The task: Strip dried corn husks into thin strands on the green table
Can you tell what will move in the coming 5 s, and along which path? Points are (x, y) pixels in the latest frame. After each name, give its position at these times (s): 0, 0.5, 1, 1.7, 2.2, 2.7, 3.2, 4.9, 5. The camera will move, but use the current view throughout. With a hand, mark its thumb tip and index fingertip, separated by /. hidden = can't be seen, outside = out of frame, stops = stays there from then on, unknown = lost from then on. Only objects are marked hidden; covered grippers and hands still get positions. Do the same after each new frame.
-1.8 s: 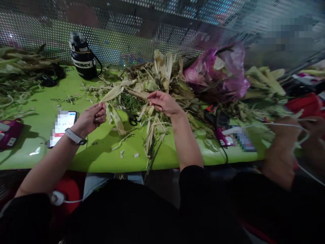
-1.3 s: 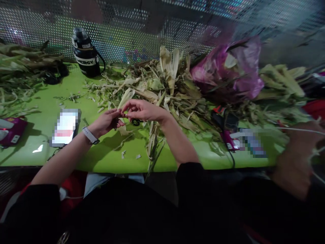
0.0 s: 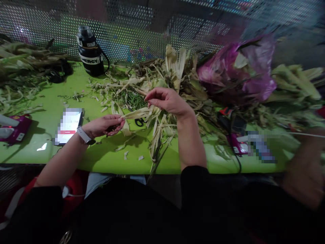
bunch of pale corn husk strips: (136, 115) (137, 117) (137, 119) (153, 128) (126, 101) (127, 101) (128, 102) (170, 137) (139, 88)
left hand: (125, 121)/(122, 128) (125, 124)/(123, 130) (125, 128)/(122, 133) (119, 125)/(114, 131) (116, 109)/(117, 113) (120, 110)/(117, 116) (120, 111)/(119, 117) (125, 122)/(121, 126) (118, 110)/(118, 112)
right hand: (148, 102)/(146, 101) (151, 102)/(148, 100) (151, 101)/(148, 98) (126, 121)/(123, 120) (133, 112)/(131, 114) (125, 113)/(127, 114) (124, 113)/(130, 119) (132, 104)/(137, 110) (124, 112)/(131, 116)

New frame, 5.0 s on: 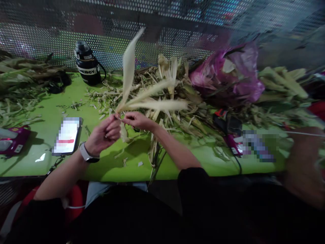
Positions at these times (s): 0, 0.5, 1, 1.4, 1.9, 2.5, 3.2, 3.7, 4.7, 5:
bunch of pale corn husk strips: (135, 97) (122, 103) (121, 110) (134, 123) (126, 109) (118, 104) (126, 112) (128, 118) (118, 107) (119, 107)
left hand: (115, 118)/(115, 120) (111, 113)/(112, 116) (114, 114)/(115, 119) (125, 128)/(128, 131) (121, 120)/(120, 125) (114, 115)/(116, 117) (117, 120)/(119, 123) (116, 131)/(119, 129) (110, 121)/(110, 118) (110, 119)/(112, 118)
right hand: (121, 120)/(128, 122) (127, 108)/(130, 118) (121, 117)/(131, 123) (132, 104)/(136, 116) (124, 115)/(131, 122) (120, 127)/(128, 130) (126, 119)/(135, 124) (137, 121)/(141, 123) (117, 129)/(125, 133) (116, 130)/(123, 135)

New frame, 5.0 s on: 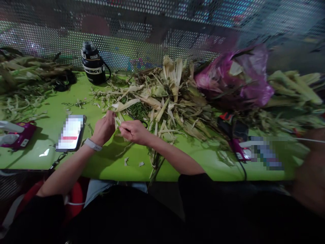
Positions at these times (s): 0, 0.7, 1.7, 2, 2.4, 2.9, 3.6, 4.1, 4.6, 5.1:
bunch of pale corn husk strips: (123, 106) (125, 107) (125, 112) (129, 116) (131, 114) (131, 114) (131, 114) (127, 119) (127, 126) (127, 120)
left hand: (113, 118)/(115, 117) (119, 117)/(122, 116) (130, 129)/(129, 128) (129, 126)/(128, 125) (129, 123)/(127, 121) (128, 124)/(125, 119) (128, 131)/(130, 129) (131, 129)/(129, 128) (135, 138)/(132, 139) (133, 130)/(131, 135)
right hand: (119, 129)/(126, 134) (117, 125)/(122, 124) (124, 120)/(128, 123) (128, 124)/(129, 122) (131, 126)/(132, 129) (134, 126)/(135, 131) (130, 121)/(133, 124) (133, 123)/(133, 124) (126, 118)/(125, 121) (130, 122)/(136, 124)

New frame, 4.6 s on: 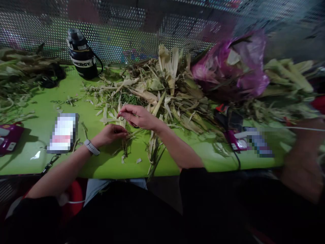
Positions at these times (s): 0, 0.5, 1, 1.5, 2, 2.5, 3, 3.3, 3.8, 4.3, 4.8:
bunch of pale corn husk strips: (122, 123) (121, 117) (123, 119) (123, 117) (124, 117) (124, 116) (125, 116) (126, 116) (126, 115) (124, 115) (124, 122)
left hand: (130, 135)/(128, 136) (128, 128)/(126, 133) (127, 133)/(127, 133) (125, 133)/(126, 131) (123, 131)/(123, 130) (123, 130)/(128, 128) (124, 127)/(126, 125) (124, 127)/(126, 124) (123, 122)/(124, 121) (116, 117)/(114, 118) (120, 120)/(120, 123)
right hand: (120, 115)/(119, 119) (124, 119)/(131, 120) (128, 133)/(130, 135) (132, 134)/(124, 124) (130, 134)/(123, 127) (128, 130)/(125, 128) (129, 128)/(127, 125) (129, 127)/(128, 125) (134, 124)/(134, 123) (136, 117)/(138, 117) (128, 125)/(131, 126)

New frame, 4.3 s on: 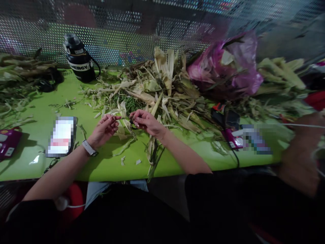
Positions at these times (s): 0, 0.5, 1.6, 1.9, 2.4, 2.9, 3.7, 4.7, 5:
bunch of pale corn husk strips: (122, 117) (122, 124) stops
left hand: (114, 119)/(112, 120) (119, 122)/(118, 125) (125, 126)/(120, 132) (125, 127)/(120, 132) (124, 126)/(122, 130) (121, 129)/(122, 129) (120, 129)/(122, 127) (121, 135)/(123, 134) (122, 136)/(126, 133)
right hand: (134, 118)/(137, 119) (127, 126)/(130, 128) (129, 123)/(129, 123) (140, 110)/(139, 111) (128, 135)/(130, 132) (126, 132)/(126, 131) (126, 130)/(125, 130) (122, 133)/(126, 133) (122, 136)/(127, 133)

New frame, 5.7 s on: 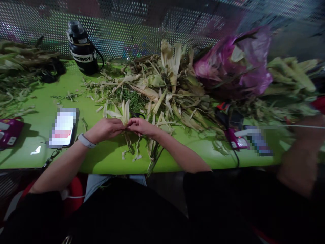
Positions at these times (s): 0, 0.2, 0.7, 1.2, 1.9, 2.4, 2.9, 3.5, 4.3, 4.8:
left hand: (124, 130)/(125, 130) (122, 130)/(123, 131) (121, 130)/(121, 130) (120, 130)/(123, 129) (121, 130)/(125, 130) (124, 132)/(125, 128) (125, 131)/(124, 130) (121, 118)/(117, 121) (129, 131)/(128, 132) (126, 130)/(126, 131)
right hand: (126, 129)/(128, 128) (127, 128)/(128, 125) (126, 132)/(124, 127) (128, 131)/(126, 130) (128, 131)/(128, 130) (127, 131)/(127, 130) (128, 131)/(127, 129) (142, 108)/(144, 112) (137, 111)/(142, 116) (135, 113)/(143, 118)

